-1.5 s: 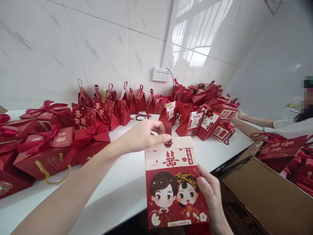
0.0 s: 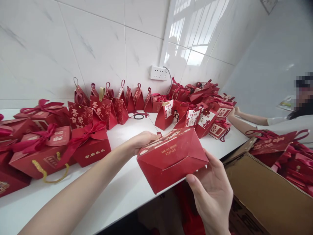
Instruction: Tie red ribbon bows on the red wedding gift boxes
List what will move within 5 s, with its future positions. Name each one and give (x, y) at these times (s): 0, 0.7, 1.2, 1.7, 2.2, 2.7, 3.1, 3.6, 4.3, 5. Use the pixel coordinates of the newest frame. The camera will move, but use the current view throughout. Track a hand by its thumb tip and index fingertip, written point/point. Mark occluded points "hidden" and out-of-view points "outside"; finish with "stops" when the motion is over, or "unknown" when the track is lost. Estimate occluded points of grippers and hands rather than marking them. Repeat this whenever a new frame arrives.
red wedding gift box with cartoon couple: (171, 157) (170, 161) (169, 163) (172, 165) (172, 162) (172, 156) (173, 161) (173, 169) (174, 171) (162, 163)
right hand: (189, 171)/(204, 150) (184, 175)/(201, 156) (183, 178)/(199, 159) (188, 177)/(200, 161) (191, 163)/(188, 164) (196, 162)/(187, 158) (185, 164)/(183, 159) (186, 168)/(182, 167) (189, 170)/(185, 173) (166, 179)/(176, 155)

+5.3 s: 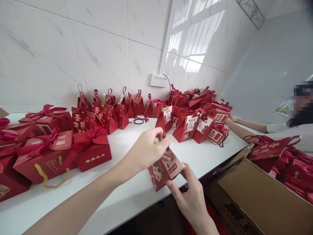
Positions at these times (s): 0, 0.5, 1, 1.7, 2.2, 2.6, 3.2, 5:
red wedding gift box with cartoon couple: (165, 168) (169, 193) (174, 198) (179, 186) (183, 177) (179, 164) (185, 163) (161, 163)
left hand: (172, 140)/(165, 145) (178, 142)/(173, 149) (178, 139)/(172, 153) (161, 127)/(164, 132) (165, 130)/(159, 135) (159, 127)/(157, 131) (156, 125)/(155, 127) (156, 125)/(156, 136)
right hand: (171, 175)/(172, 166) (188, 170)/(180, 175) (193, 172)/(181, 164) unknown

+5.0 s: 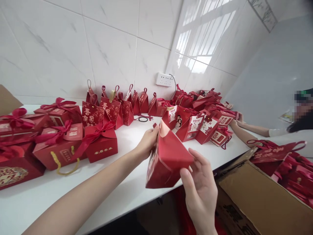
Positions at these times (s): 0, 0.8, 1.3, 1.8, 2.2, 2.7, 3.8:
red wedding gift box with cartoon couple: (167, 158) (176, 177) (176, 178) (205, 193) (200, 197) (170, 185) (178, 191)
left hand: (163, 122)/(162, 133) (181, 127)/(177, 138) (181, 126)/(177, 132) (181, 133)/(182, 129) (184, 133)/(182, 132) (174, 117)/(175, 134) (181, 130)/(175, 136)
right hand: (182, 170)/(189, 152) (199, 181)/(197, 162) (198, 180)/(194, 161) (201, 159)/(177, 169) (191, 172)/(166, 185) (189, 171)/(183, 164) (199, 182)/(194, 170)

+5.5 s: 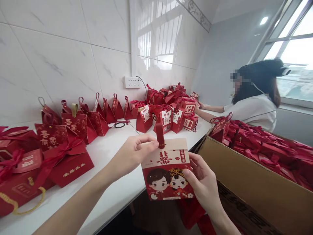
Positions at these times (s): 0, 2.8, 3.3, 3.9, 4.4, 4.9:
red square gift box with ribbon and gold lettering: (70, 166) (70, 166) (71, 164) (93, 169) (102, 165) (88, 168)
left hand: (160, 142)/(163, 146) (131, 169)/(128, 175) (102, 181)/(95, 190) (71, 151)/(81, 150) (82, 158)/(73, 178) (52, 154)/(38, 173)
right hand: (182, 166)/(183, 155) (137, 170)/(143, 167) (78, 166)/(74, 144) (103, 158)/(99, 144) (110, 151)/(122, 154) (128, 126)/(134, 132)

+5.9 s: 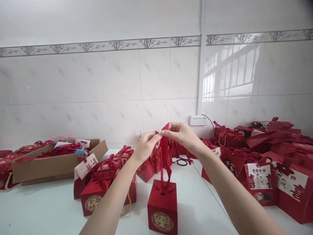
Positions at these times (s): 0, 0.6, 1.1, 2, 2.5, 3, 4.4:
red square gift box with ribbon and gold lettering: (163, 209) (164, 209) (166, 209) (171, 197) stops
left hand: (162, 135)/(157, 145) (164, 180)/(165, 184) (166, 198)/(158, 188) (163, 182)/(162, 185) (166, 183)/(163, 185) (168, 180)/(165, 181) (164, 183)/(161, 181)
right hand: (159, 131)/(164, 136) (174, 184)/(178, 188) (171, 192)/(173, 195) (175, 180)/(175, 182) (173, 181)/(171, 182) (175, 182)/(171, 183) (175, 183)/(172, 182)

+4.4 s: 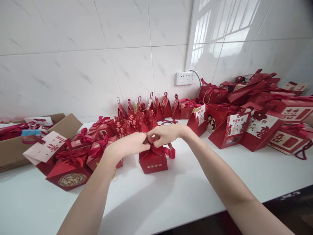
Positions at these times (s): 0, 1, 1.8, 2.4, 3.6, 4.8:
red square gift box with ribbon and gold lettering: (153, 159) (151, 161) (157, 160) (156, 162) (154, 175) (170, 164)
left hand: (146, 148)/(143, 148) (147, 147)/(144, 148) (147, 139)/(144, 145) (149, 141)/(144, 143) (130, 109)/(125, 115) (115, 105)/(124, 116)
right hand: (158, 147)/(154, 146) (160, 144)/(160, 146) (163, 147)/(164, 145) (164, 144)/(163, 144) (177, 128)/(176, 128) (206, 65)/(197, 69)

